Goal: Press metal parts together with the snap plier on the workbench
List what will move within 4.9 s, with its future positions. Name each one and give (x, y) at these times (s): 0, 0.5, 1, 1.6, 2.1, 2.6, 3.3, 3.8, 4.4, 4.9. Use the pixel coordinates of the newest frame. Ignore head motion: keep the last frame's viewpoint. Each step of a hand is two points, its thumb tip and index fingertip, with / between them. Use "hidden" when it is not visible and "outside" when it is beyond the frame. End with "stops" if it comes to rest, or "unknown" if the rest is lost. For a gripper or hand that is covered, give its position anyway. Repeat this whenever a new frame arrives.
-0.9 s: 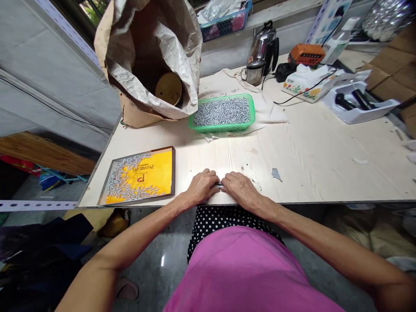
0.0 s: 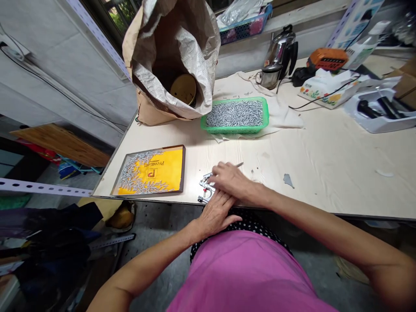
silver snap plier: (211, 185) (212, 189) (212, 189) (213, 188) (213, 183) (217, 178) (219, 179) (219, 179) (219, 181) (221, 182)
small metal pin: hidden hidden hidden (163, 174) (202, 187) (205, 188) (210, 190) (209, 190) (210, 195) (212, 195)
left hand: (244, 223)/(243, 199) (145, 174)/(148, 175) (149, 164)/(149, 167) (160, 175)/(161, 174) (200, 188)/(201, 189) (199, 191)/(201, 194) (212, 188)/(210, 192) (211, 189)/(209, 194) (214, 195)/(208, 200) (215, 196)/(210, 199)
right hand: (215, 184)/(214, 184) (196, 184)/(196, 187) (228, 145)/(229, 144) (226, 195)/(225, 197) (227, 190)/(228, 191) (232, 184)/(233, 185) (233, 183)/(233, 185) (233, 183)/(232, 185) (232, 187)/(233, 188) (236, 188)/(234, 190)

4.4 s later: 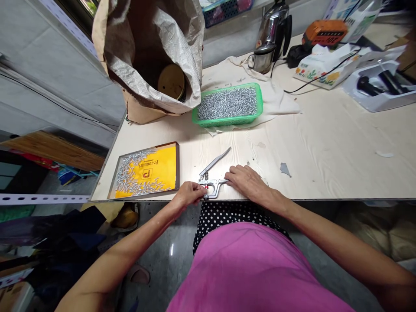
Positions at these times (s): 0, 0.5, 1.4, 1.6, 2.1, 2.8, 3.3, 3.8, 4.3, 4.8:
silver snap plier: (213, 177) (215, 177) (214, 178) (215, 178) (225, 176) (227, 179) (213, 180) stops
small metal pin: (206, 191) (208, 191) (208, 191) (207, 191) hidden hidden hidden hidden (202, 148) hidden
left hand: (210, 191)/(204, 196) (211, 192)/(206, 195) (208, 191)/(207, 195) (208, 190)/(207, 194) (227, 185)/(229, 167) (231, 181)/(226, 180) (243, 205)/(242, 185) (246, 220)/(245, 205) (153, 178)/(157, 179) (159, 174)/(161, 176)
right hand: (228, 181)/(229, 182) (232, 182)/(230, 184) (230, 187)/(221, 158) (230, 185)/(226, 164) (233, 186)/(230, 171) (232, 178)/(235, 180) (233, 166)/(232, 165) (206, 190)/(210, 192) (204, 150)/(203, 151) (225, 157)/(220, 156)

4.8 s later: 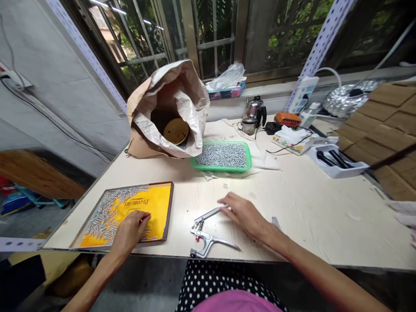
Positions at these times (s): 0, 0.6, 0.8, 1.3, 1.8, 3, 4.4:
silver snap plier: (208, 232) (208, 232) (208, 232) (208, 232) (208, 228) (210, 227) (221, 225)
small metal pin: hidden hidden hidden (189, 232) (197, 238) (198, 242) hidden
left hand: (150, 215)/(150, 217) (186, 233)/(188, 236) (180, 235)/(187, 233) (191, 229)/(188, 234) (201, 238)/(197, 244) (201, 242)/(194, 249) (217, 236)/(221, 219)
right hand: (222, 205)/(217, 202) (227, 195)/(229, 193) (227, 194)/(222, 195) (215, 164)/(211, 159) (224, 241)/(224, 242) (220, 247)/(217, 219) (225, 237)/(224, 217)

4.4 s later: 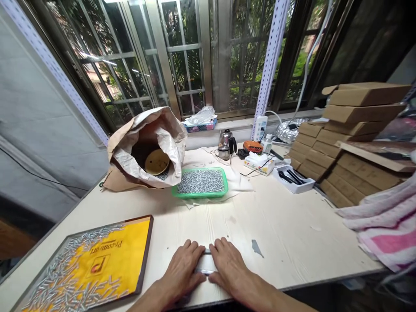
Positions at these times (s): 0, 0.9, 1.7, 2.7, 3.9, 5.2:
silver snap plier: (207, 262) (191, 260) (180, 266) (183, 265) (196, 257) (199, 262)
small metal pin: hidden hidden hidden (139, 271) (187, 282) hidden
left hand: (201, 276)/(205, 254) (192, 283)/(192, 267) (147, 300)/(154, 294) (135, 275)/(136, 277) (192, 282)/(179, 293) (200, 274)/(196, 263)
right hand: (211, 278)/(209, 251) (206, 263)/(207, 249) (170, 281)/(168, 287) (193, 276)/(195, 275) (211, 260)/(209, 266) (212, 269)/(211, 252)

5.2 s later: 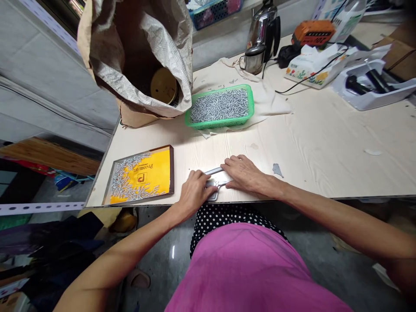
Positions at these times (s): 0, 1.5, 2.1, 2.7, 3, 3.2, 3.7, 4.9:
silver snap plier: (214, 179) (204, 178) (203, 183) (205, 175) (207, 176) (208, 175) (209, 177) (219, 177)
small metal pin: hidden hidden hidden (179, 184) (199, 187) (202, 188) (203, 191) hidden
left hand: (215, 187)/(212, 180) (243, 205)/(238, 182) (153, 189)/(157, 193) (177, 186)/(178, 189) (199, 187)/(198, 191) (203, 187)/(202, 191) (204, 190)/(202, 195) (222, 188)/(222, 167)
right hand: (226, 184)/(225, 173) (215, 160)/(214, 160) (186, 158)/(188, 160) (216, 184)/(212, 181) (225, 183)/(221, 183) (226, 183)/(222, 183) (225, 184)/(222, 183) (226, 189)/(222, 173)

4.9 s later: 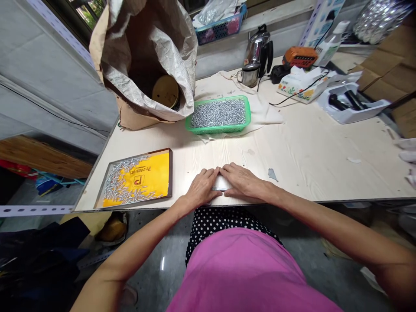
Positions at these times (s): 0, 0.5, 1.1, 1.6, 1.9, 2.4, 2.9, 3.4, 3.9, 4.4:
silver snap plier: (218, 180) (222, 183) (207, 184) (205, 188) (206, 189) (206, 189) (208, 184) stops
small metal pin: hidden hidden hidden hidden hidden hidden (196, 189) (200, 196) stops
left hand: (221, 191)/(221, 170) (224, 187)/(220, 184) (236, 208)/(234, 187) (235, 223)/(234, 207) (147, 190)/(150, 187) (143, 186)/(145, 191) (196, 188)/(196, 191) (203, 196)/(197, 202) stops
right hand: (226, 191)/(221, 176) (226, 185)/(229, 185) (228, 170)/(226, 168) (205, 194)/(205, 194) (196, 200)/(198, 201) (207, 127)/(202, 122) (221, 196)/(216, 190) (223, 191)/(220, 191) (221, 194)/(216, 175) (221, 192)/(219, 175)

